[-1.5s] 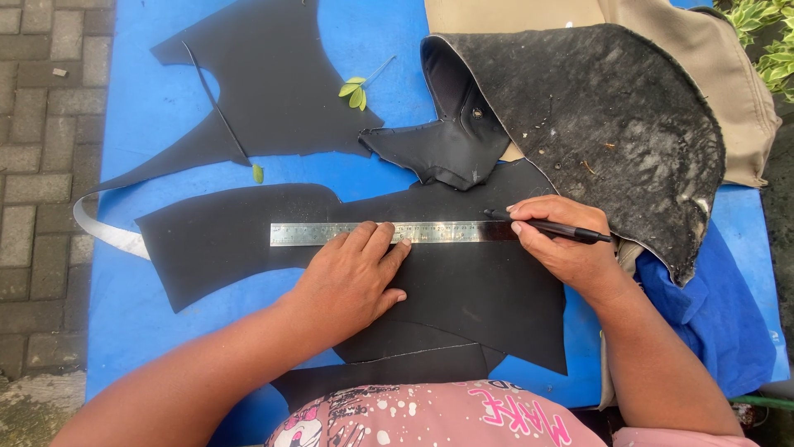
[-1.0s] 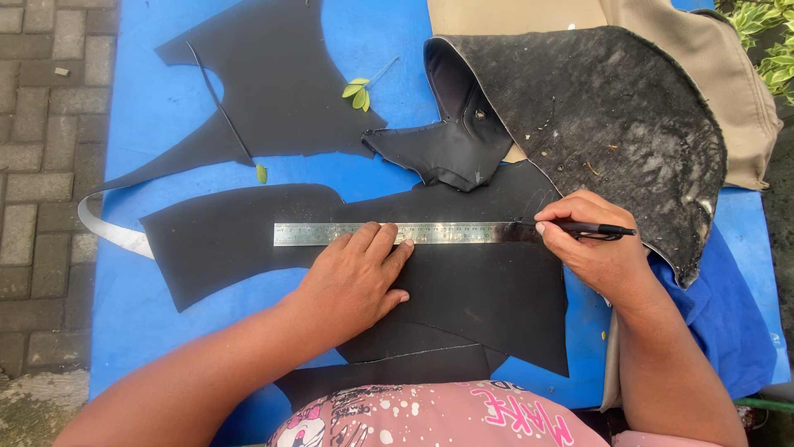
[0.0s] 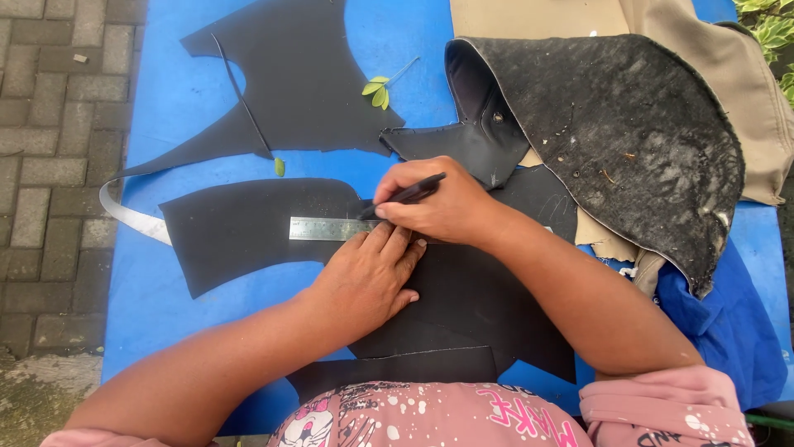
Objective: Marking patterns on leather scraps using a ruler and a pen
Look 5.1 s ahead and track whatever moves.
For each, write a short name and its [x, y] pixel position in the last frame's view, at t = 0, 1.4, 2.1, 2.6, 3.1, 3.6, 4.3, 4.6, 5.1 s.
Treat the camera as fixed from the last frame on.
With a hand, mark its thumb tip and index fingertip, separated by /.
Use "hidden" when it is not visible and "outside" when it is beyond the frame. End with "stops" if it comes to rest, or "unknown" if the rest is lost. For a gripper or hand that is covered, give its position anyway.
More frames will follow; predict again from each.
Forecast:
black pen: [402, 196] [567, 291] [414, 319] [471, 304] [602, 266] [547, 243] [449, 230] [459, 217] [566, 206]
left hand: [417, 294]/[419, 243] [418, 297]/[419, 240] [394, 215]/[404, 195] [393, 214]/[405, 202] [404, 254]/[409, 228] [397, 238]/[407, 231] [400, 243]/[413, 197] [399, 243]/[412, 173] [401, 240]/[413, 209]
right hand: [379, 209]/[379, 201] [560, 267]/[558, 273] [380, 291]/[379, 286] [443, 284]/[445, 279] [573, 255]/[573, 258] [515, 232]/[517, 235] [425, 229]/[423, 223] [440, 219]/[434, 210] [546, 216]/[539, 203]

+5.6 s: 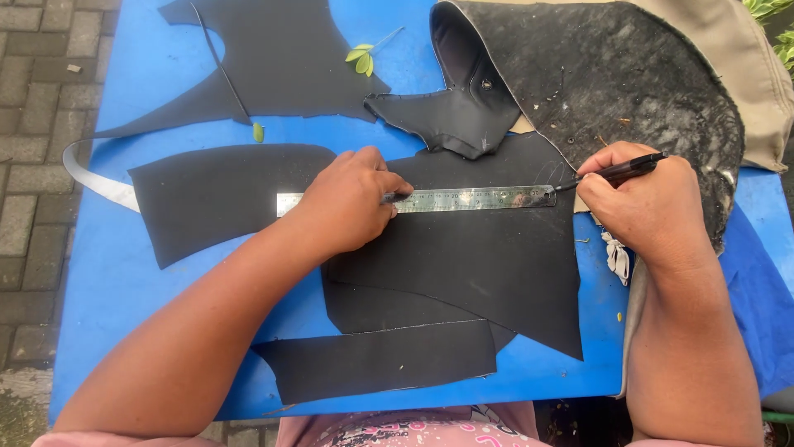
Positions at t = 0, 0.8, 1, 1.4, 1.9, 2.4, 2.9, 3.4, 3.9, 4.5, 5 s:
black pen: [610, 171] [464, 224] [432, 244] [507, 228] [643, 169] [625, 167] [542, 182] [467, 209] [447, 208] [626, 173] [612, 198]
left hand: [389, 204]/[409, 187] [369, 192]/[396, 178] [368, 193]/[394, 178] [359, 202]/[408, 191] [372, 202]/[406, 191] [386, 207]/[407, 188] [389, 222]/[381, 190] [387, 215]/[384, 190] [384, 216]/[393, 156] [389, 215]/[403, 191] [388, 215]/[404, 190]
right hand: [597, 183]/[583, 182] [442, 230]/[448, 218] [409, 247]/[407, 237] [492, 240]/[486, 230] [610, 182]/[612, 169] [599, 174]/[600, 172] [532, 195]/[524, 172] [469, 217]/[465, 199] [448, 222]/[443, 200] [630, 179]/[611, 177] [611, 204]/[602, 207]

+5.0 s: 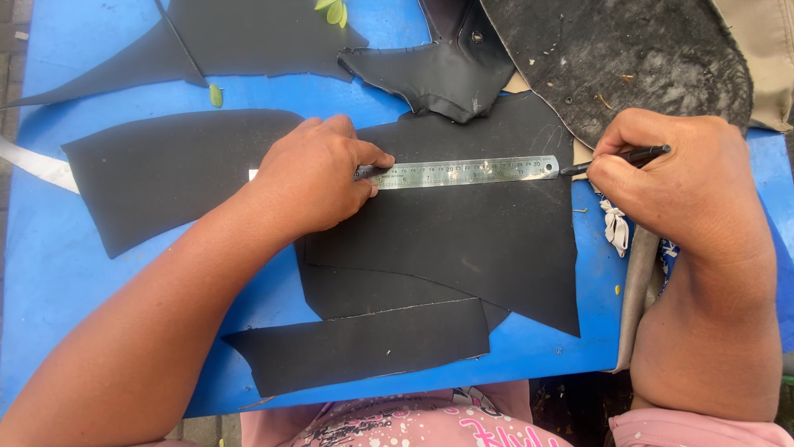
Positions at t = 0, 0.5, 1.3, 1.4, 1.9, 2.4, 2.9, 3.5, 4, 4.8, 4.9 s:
black pen: [617, 160] [533, 198] [562, 186] [609, 169] [619, 140] [472, 176] [431, 183] [632, 145] [625, 172] [452, 213] [435, 218]
left hand: [371, 186]/[388, 158] [373, 185]/[392, 160] [345, 179]/[393, 162] [350, 180]/[390, 161] [344, 178]/[390, 161] [344, 179]/[387, 110] [350, 181]/[389, 124] [351, 182]/[384, 164] [349, 180]/[384, 163] [343, 186]/[371, 167] [341, 188]/[370, 167]
right hand: [615, 167]/[606, 171] [522, 195]/[516, 200] [557, 193]/[545, 187] [603, 177]/[588, 172] [628, 147]/[609, 143] [468, 195]/[463, 170] [432, 201]/[422, 173] [616, 146]/[608, 139] [623, 179]/[608, 173] [450, 220]/[441, 210] [436, 226]/[426, 214]

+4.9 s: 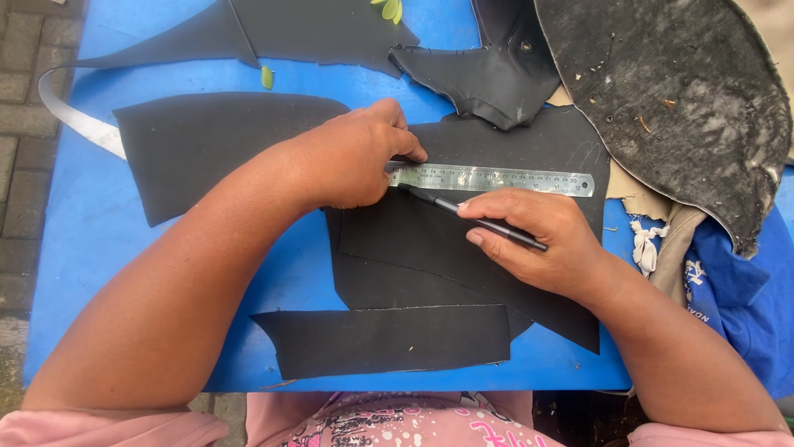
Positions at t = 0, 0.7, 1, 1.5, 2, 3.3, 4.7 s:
black pen: [474, 217] [586, 209] [652, 178] [685, 153] [594, 155] [637, 165] [437, 241]
left hand: [379, 178]/[408, 161] [374, 170]/[422, 159] [381, 173]/[423, 157] [378, 173]/[420, 163] [376, 173]/[425, 146] [375, 171]/[424, 167] [370, 179]/[409, 171]
right hand: [474, 225]/[466, 212] [586, 224]/[569, 209] [635, 179]/[630, 177] [661, 152]/[649, 160] [558, 156]/[567, 149] [623, 161]/[608, 163] [418, 234]/[407, 226]

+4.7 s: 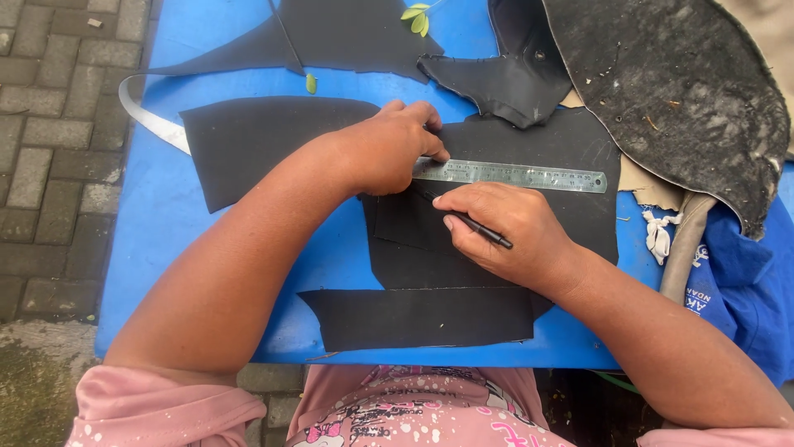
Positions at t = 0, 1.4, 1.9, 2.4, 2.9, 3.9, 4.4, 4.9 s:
black pen: [464, 217] [636, 117] [495, 163] [581, 149] [678, 154] [607, 184] [487, 207] [576, 193]
left hand: [398, 170]/[432, 163] [392, 163]/[442, 162] [397, 165]/[450, 124] [397, 165]/[447, 161] stops
right hand: [447, 211]/[437, 205] [614, 123]/[621, 109] [475, 172]/[482, 152] [568, 159]/[562, 144] [662, 159]/[654, 155] [592, 182]/[590, 185] [474, 216]/[470, 204] [570, 213]/[553, 197]

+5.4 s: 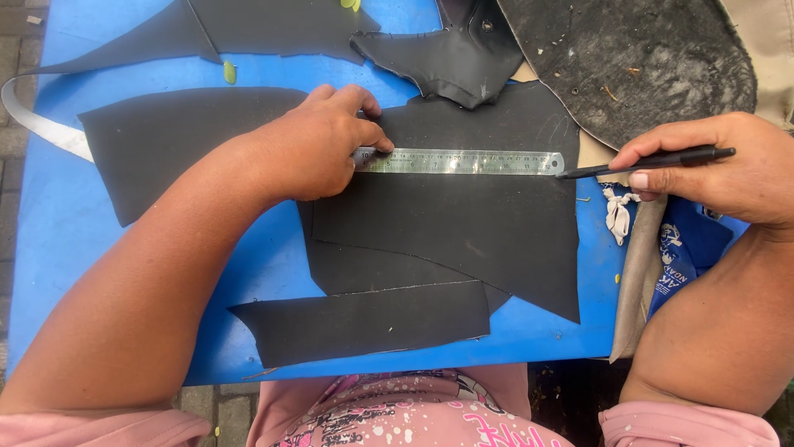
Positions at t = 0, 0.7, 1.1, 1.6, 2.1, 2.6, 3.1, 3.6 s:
black pen: [645, 164] [628, 100] [594, 106] [537, 124] [370, 141] [330, 131] [390, 120] [463, 136]
left hand: [350, 164]/[388, 151] [346, 162]/[388, 151] [344, 163]/[390, 151] [330, 136]/[383, 115] [321, 108]/[340, 47] [263, 127]/[314, 59] [339, 56]/[350, 7] [377, 193]/[379, 164]
right hand: [632, 180]/[614, 164] [589, 109]/[592, 112] [566, 113]/[570, 117] [509, 130]/[517, 123] [350, 145]/[353, 130] [316, 138]/[314, 127] [370, 132]/[376, 116] [452, 141]/[453, 132]

